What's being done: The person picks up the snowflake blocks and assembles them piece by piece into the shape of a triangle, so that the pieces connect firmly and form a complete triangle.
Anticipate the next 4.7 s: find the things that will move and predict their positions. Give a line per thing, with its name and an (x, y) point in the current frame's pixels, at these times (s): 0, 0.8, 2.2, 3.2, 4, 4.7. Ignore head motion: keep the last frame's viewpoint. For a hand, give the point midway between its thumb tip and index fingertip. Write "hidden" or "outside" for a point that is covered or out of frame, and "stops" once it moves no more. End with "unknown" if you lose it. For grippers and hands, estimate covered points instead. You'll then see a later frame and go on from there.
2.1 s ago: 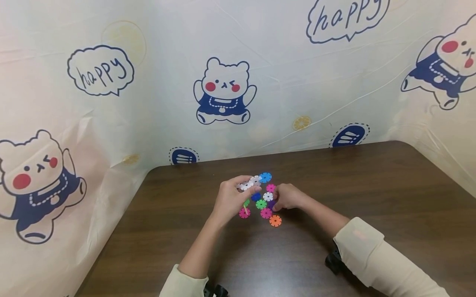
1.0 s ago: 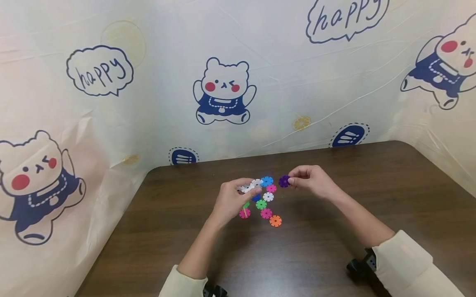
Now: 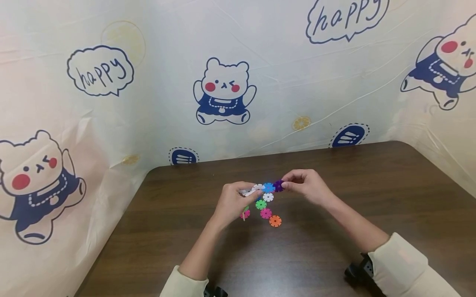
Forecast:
multicolored snowflake block assembly: (251, 192) (250, 194) (242, 188) stops
purple snowflake block: (278, 186) (275, 187) (270, 177) stops
orange snowflake block: (275, 221) (275, 221) (275, 221) (271, 228) (274, 218) (282, 179)
left hand: (254, 191) (254, 193) (247, 184) stops
right hand: (276, 185) (272, 187) (269, 219) (266, 224) (271, 218) (280, 179)

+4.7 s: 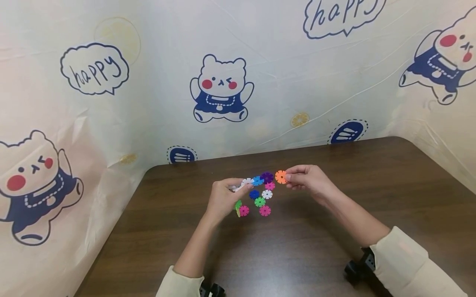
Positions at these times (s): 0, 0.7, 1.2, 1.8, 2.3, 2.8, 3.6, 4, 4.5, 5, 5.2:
right hand: (278, 177) (276, 177) (275, 182) (275, 185) (274, 186) (274, 186) (273, 182) (273, 177) stops

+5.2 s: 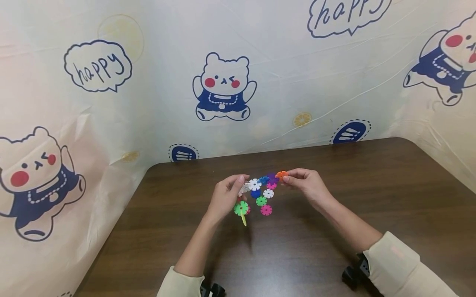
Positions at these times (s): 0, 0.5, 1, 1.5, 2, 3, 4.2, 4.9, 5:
multicolored snowflake block assembly: (250, 187) (249, 178) (250, 178) (240, 182) (237, 183) (245, 188) (260, 202) (260, 210) (260, 209)
purple snowflake block: (272, 180) (276, 175) (277, 175) (268, 180) (265, 180) (272, 188) (286, 209) (280, 218) (279, 216)
orange snowflake block: (281, 175) (284, 173) (285, 175) (277, 179) (275, 180) (282, 189) (294, 212) (287, 223) (285, 220)
pink snowflake block: (271, 186) (271, 186) (271, 186) (271, 186) (271, 186) (280, 182) (266, 167) (266, 173) (265, 175)
left hand: (240, 178) (231, 172) (233, 175) (220, 170) (215, 169) (226, 172) (251, 184) (252, 189) (252, 189)
right hand: (275, 177) (279, 176) (281, 178) (274, 178) (268, 183) (274, 181) (262, 164) (261, 172) (261, 172)

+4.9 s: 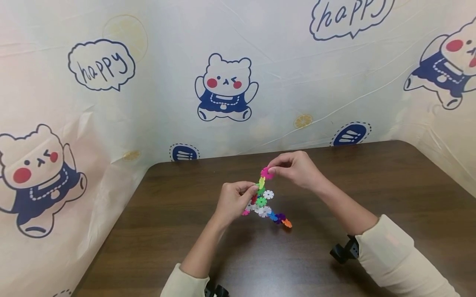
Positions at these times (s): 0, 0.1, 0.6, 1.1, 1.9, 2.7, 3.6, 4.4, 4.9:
multicolored snowflake block assembly: (261, 210) (261, 209) (261, 212) (262, 214) (245, 203) (251, 200) (257, 200) stops
purple snowflake block: (280, 219) (279, 216) (281, 217) (282, 223) (273, 208) (279, 202) (283, 198) stops
orange snowflake block: (287, 224) (285, 220) (288, 220) (289, 227) (282, 211) (288, 203) (291, 199) stops
pink snowflake block: (267, 173) (267, 175) (268, 180) (268, 178) (243, 167) (244, 166) (251, 170) (255, 172) (254, 177)
white snowflake block: (269, 195) (269, 195) (269, 195) (269, 195) (267, 195) (273, 188) (272, 168) (267, 171) (265, 176)
left hand: (253, 189) (253, 190) (253, 194) (253, 192) (232, 182) (236, 181) (244, 185) (247, 184) (246, 181)
right hand: (262, 172) (262, 172) (262, 179) (265, 174) (260, 192) (268, 188) (268, 168) (262, 171) (260, 175)

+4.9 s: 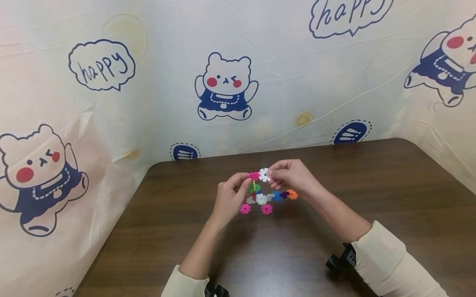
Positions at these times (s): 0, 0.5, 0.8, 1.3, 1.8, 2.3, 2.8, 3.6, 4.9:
multicolored snowflake block assembly: (260, 199) (259, 206) (258, 207) (261, 206) (255, 201) (243, 186) (242, 184) (243, 186) (255, 199)
purple snowflake block: (285, 195) (283, 205) (282, 205) (286, 205) (280, 198) (264, 177) (264, 175) (265, 177) (281, 195)
orange snowflake block: (292, 195) (290, 206) (289, 206) (295, 205) (287, 198) (271, 176) (272, 173) (273, 176) (289, 195)
pink snowflake block: (254, 176) (253, 178) (252, 178) (253, 181) (246, 173) (228, 163) (225, 160) (226, 161) (243, 172)
white snowflake block: (265, 175) (264, 177) (263, 179) (263, 180) (257, 173) (237, 159) (234, 157) (236, 159) (255, 171)
pink snowflake block: (267, 210) (267, 210) (267, 210) (267, 210) (267, 210) (267, 210) (266, 209) (269, 206) (267, 168)
left hand: (246, 180) (247, 181) (246, 181) (247, 184) (239, 176) (220, 164) (218, 162) (219, 163) (237, 175)
right hand: (260, 174) (260, 177) (259, 177) (258, 180) (258, 176) (263, 189) (262, 206) (268, 205) (265, 166)

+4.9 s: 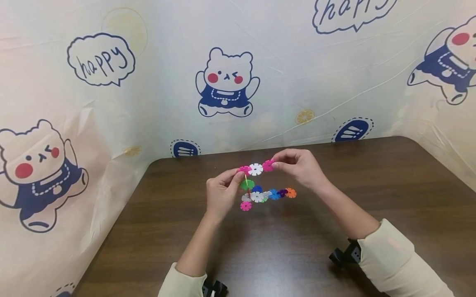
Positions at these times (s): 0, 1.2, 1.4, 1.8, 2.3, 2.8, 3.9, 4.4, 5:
multicolored snowflake block assembly: (257, 197) (263, 201) (262, 203) (259, 207) (255, 204) (239, 198) (240, 197) (242, 200) (246, 201)
purple snowflake block: (283, 193) (291, 196) (289, 200) (285, 205) (281, 203) (269, 196) (269, 194) (270, 198) (274, 199)
orange snowflake block: (291, 193) (300, 196) (297, 200) (293, 207) (289, 204) (277, 195) (278, 194) (279, 199) (282, 200)
pink snowflake block: (244, 170) (247, 173) (246, 174) (249, 177) (243, 174) (222, 168) (222, 165) (226, 169) (230, 169)
white snowflake block: (256, 169) (257, 172) (257, 173) (259, 177) (253, 175) (233, 167) (233, 164) (237, 168) (241, 168)
pink snowflake block: (269, 166) (268, 168) (268, 170) (269, 174) (264, 173) (244, 165) (244, 160) (248, 165) (252, 166)
green snowflake block: (262, 197) (262, 197) (262, 197) (262, 197) (262, 197) hidden (262, 198) (267, 188) (273, 169)
left hand: (238, 172) (241, 177) (241, 177) (242, 180) (236, 177) (215, 169) (214, 166) (219, 170) (224, 170)
right hand: (266, 164) (265, 166) (265, 168) (264, 171) (261, 170) (260, 179) (258, 193) (262, 186) (270, 168)

